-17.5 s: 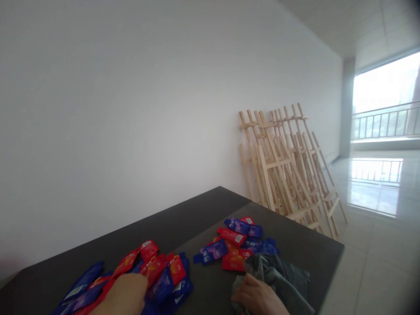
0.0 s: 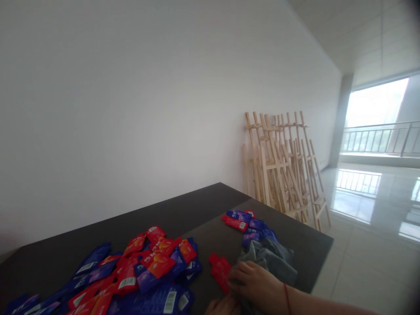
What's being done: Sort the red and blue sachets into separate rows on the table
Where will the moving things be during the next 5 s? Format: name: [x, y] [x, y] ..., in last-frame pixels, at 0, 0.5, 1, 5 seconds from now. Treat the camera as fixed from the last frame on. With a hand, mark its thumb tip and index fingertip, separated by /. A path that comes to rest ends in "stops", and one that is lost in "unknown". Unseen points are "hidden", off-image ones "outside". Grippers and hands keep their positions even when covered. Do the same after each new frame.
grey cloth: [268, 261] [260, 259] [276, 255] [267, 259]
red sachet: hidden hidden [229, 280] [139, 285]
right hand: [236, 296]/[229, 287] [214, 279]/[214, 273] [257, 272]/[242, 266] [238, 294]/[230, 294]

